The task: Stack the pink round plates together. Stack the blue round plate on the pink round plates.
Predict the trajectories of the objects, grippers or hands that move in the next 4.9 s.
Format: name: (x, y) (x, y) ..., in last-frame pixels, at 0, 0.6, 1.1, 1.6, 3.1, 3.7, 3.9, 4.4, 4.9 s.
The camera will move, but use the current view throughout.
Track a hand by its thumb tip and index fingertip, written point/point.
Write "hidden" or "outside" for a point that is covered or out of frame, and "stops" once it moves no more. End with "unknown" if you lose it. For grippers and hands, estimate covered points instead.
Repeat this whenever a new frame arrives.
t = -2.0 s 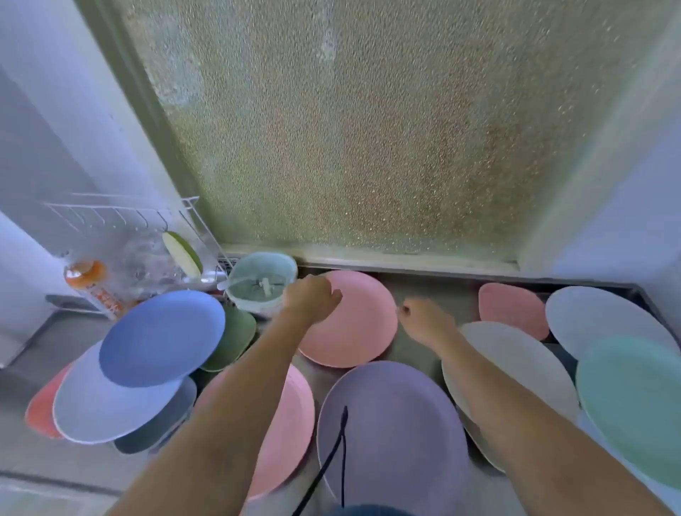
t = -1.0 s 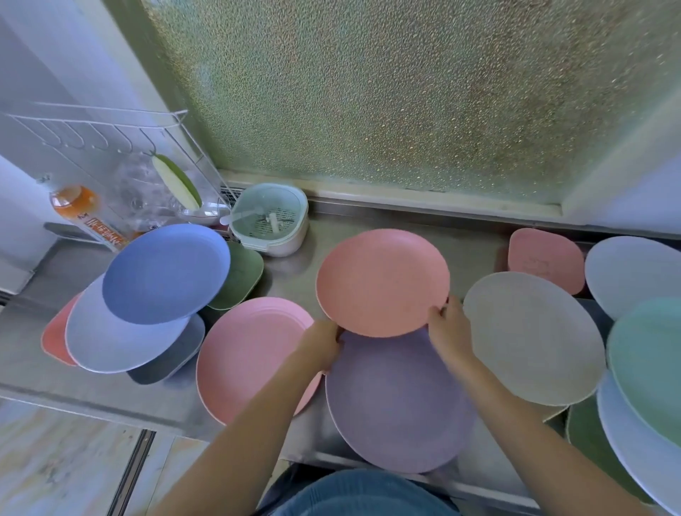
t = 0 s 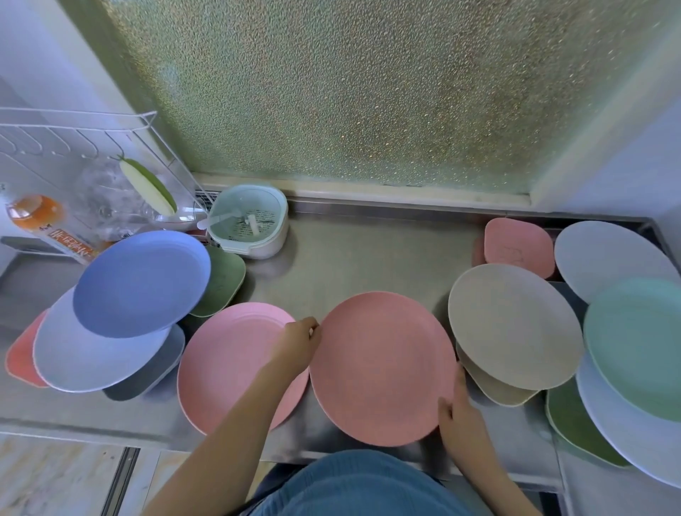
large salmon pink round plate: (383, 368) (382, 360) (382, 361) (338, 357) (324, 358) (303, 351) (293, 353) (278, 360) (278, 360)
light pink round plate: (243, 368) (241, 371) (241, 375) (266, 366) (317, 367) (278, 365) (243, 367) (151, 376) (151, 376)
blue round plate: (143, 283) (143, 283) (143, 283) (143, 283) (143, 283) (143, 283) (143, 283) (136, 281) (281, 309)
left hand: (315, 328)/(315, 342) (315, 364)/(299, 363) (302, 394)/(295, 388) (316, 380)/(309, 389) (337, 436)/(324, 426) (311, 420)/(300, 406) (202, 335)/(203, 347) (144, 332)/(154, 322) (222, 331)/(221, 359)
right hand: (442, 395)/(463, 357) (444, 384)/(461, 344) (443, 381)/(455, 338) (394, 350)/(402, 328) (396, 340)/(414, 304) (373, 333)/(390, 309) (348, 317)/(360, 294) (270, 324)/(270, 313) (342, 303)/(341, 298)

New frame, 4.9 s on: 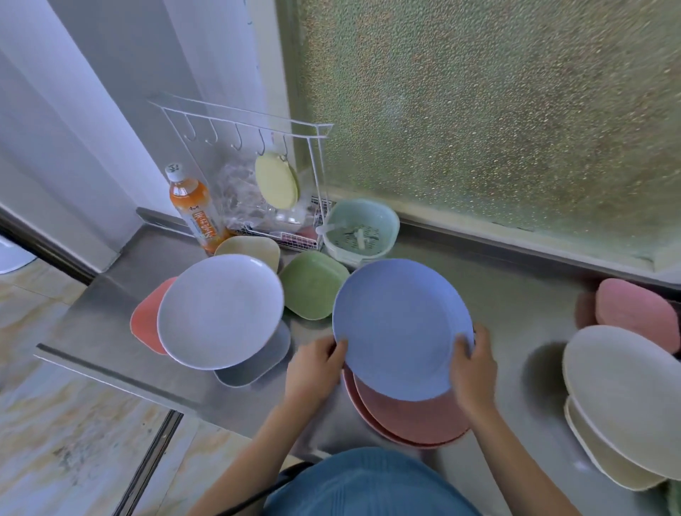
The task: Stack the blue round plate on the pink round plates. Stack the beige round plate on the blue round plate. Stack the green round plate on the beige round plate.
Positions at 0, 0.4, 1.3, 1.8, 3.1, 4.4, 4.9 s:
blue round plate: (402, 329) (420, 377) (473, 384) (497, 382) hidden hidden hidden
beige round plate: (632, 400) (632, 400) (632, 400) (634, 397) (506, 383) (610, 424) (610, 424)
green round plate: outside outside outside outside outside outside (641, 372)
left hand: (343, 338)/(335, 366) (358, 379)/(349, 401) (412, 375)/(403, 376) (436, 376)/(428, 381) (431, 345)/(431, 320) (646, 348)/(616, 343) (475, 342)/(480, 353)
right hand: (463, 336)/(459, 331) (482, 389)/(487, 362) (533, 397)/(552, 373) (596, 426)/(594, 431) (557, 408)/(579, 380) outside (592, 393)/(583, 354)

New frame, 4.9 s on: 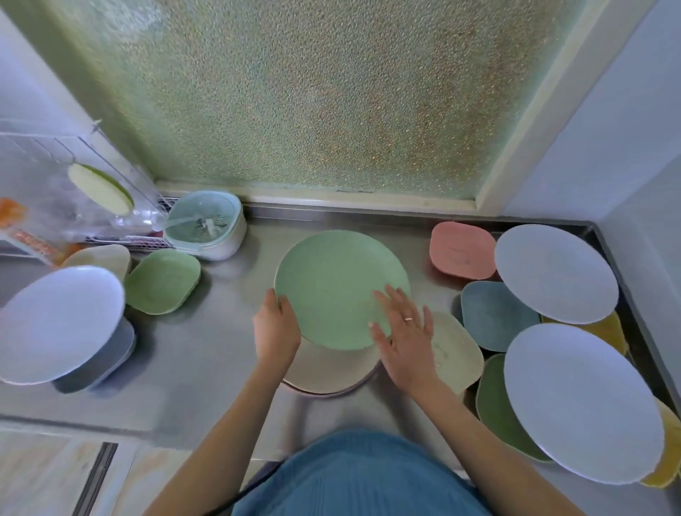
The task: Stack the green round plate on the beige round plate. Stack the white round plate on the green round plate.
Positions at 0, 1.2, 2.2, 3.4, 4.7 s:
green round plate: (342, 289) (262, 334) (187, 337) (187, 337) hidden
white round plate: (58, 325) (58, 325) (54, 323) (159, 306) (237, 332)
left hand: (279, 300)/(285, 309) (207, 340)/(203, 316) (73, 339)/(74, 329) (73, 302)/(89, 308) (171, 322)/(180, 329)
right hand: (372, 322)/(374, 290) (333, 340)/(334, 300) (141, 319)/(137, 302) (218, 286)/(219, 304) (296, 309)/(305, 317)

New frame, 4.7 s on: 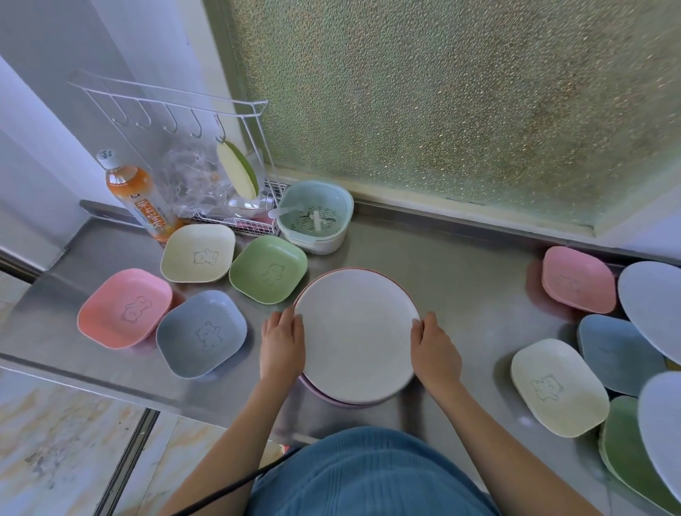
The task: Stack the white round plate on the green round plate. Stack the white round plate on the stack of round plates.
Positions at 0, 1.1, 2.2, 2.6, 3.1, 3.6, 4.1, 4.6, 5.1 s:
white round plate: (355, 335) (458, 346) (458, 345) (465, 348) (459, 390) hidden hidden hidden hidden
white round plate: (654, 306) (654, 306) outside (576, 284) (462, 328) (453, 342) (448, 341) stops
white round plate: (663, 431) (663, 431) (663, 431) (663, 431) (663, 431) (663, 431) (663, 431) outside outside
left hand: (295, 316)/(298, 323) (393, 310)/(392, 309) (393, 307)/(391, 314) (398, 309)/(395, 301) (387, 314)/(398, 315) (397, 319)/(401, 311) (407, 310)/(398, 281) stops
right hand: (420, 320)/(424, 329) (571, 333)/(578, 330) (654, 342)/(650, 308) (590, 333)/(572, 303) (490, 387)/(466, 373) (467, 415)/(453, 392) (500, 370)/(510, 338) (617, 407)/(652, 399) (650, 455)/(672, 419)

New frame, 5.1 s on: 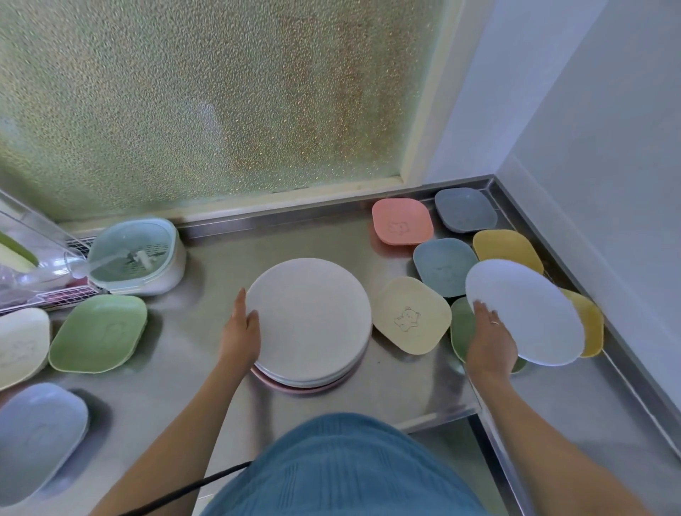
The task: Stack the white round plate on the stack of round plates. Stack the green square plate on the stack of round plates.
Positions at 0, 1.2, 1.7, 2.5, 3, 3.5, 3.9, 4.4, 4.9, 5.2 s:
white round plate: (525, 312) (308, 316) (308, 318) (195, 355) stops
green square plate: (98, 333) (98, 333) (98, 333) (98, 333) (98, 333) (88, 330) (65, 339) (158, 334) (156, 355) (162, 374)
gray square plate: (37, 442) (37, 442) (37, 442) (37, 442) (34, 438) (35, 440) (27, 439) (27, 415) (48, 365) (113, 348)
left hand: (253, 311)/(241, 287) (242, 318)/(252, 300) (253, 323)/(247, 303) (136, 376)/(123, 362) outside (0, 495)/outside outside outside (10, 422)/(7, 396) (51, 371)/(47, 340)
right hand: (481, 336)/(485, 301) (322, 380)/(293, 363) (355, 310)/(369, 285) (254, 335)/(260, 304) (96, 362)/(90, 366) (97, 366)/(93, 382) (107, 350)/(80, 353) (204, 354)/(189, 354) (187, 364)/(164, 341) (164, 307)/(171, 281)

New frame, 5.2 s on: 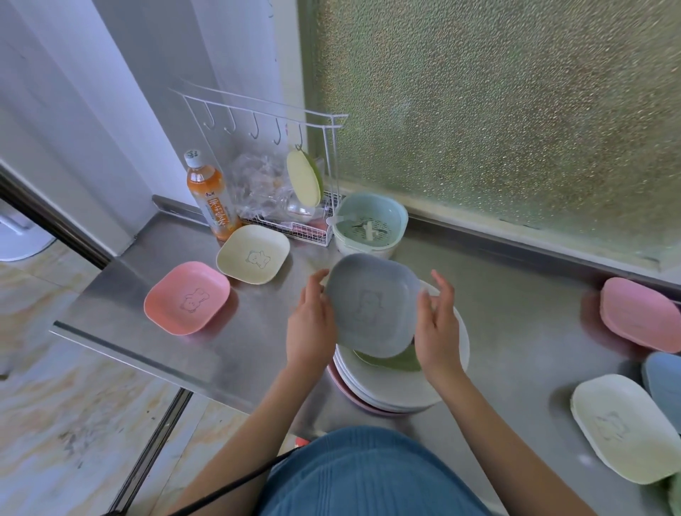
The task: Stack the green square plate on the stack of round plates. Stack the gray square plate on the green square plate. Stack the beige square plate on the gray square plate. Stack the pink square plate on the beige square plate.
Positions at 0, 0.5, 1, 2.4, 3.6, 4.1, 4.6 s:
gray square plate: (371, 304) (423, 320) (407, 329) (401, 331) (401, 331) hidden hidden
beige square plate: (253, 254) (253, 254) (253, 254) (252, 253) (409, 317) (410, 331) (410, 347)
pink square plate: (187, 298) (187, 298) (187, 298) (196, 302) (257, 301) (301, 295) (374, 298)
left hand: (323, 296)/(327, 271) (361, 324)/(374, 307) (362, 313)/(369, 304) (217, 330)/(213, 316) (246, 334)/(236, 326) (292, 332)/(286, 320) (345, 318)/(349, 300)
right hand: (422, 292)/(430, 271) (471, 311)/(468, 296) (450, 311)/(446, 293) (275, 291)/(260, 276) (441, 367)/(436, 360) (430, 342)/(446, 309) (440, 305)/(449, 281)

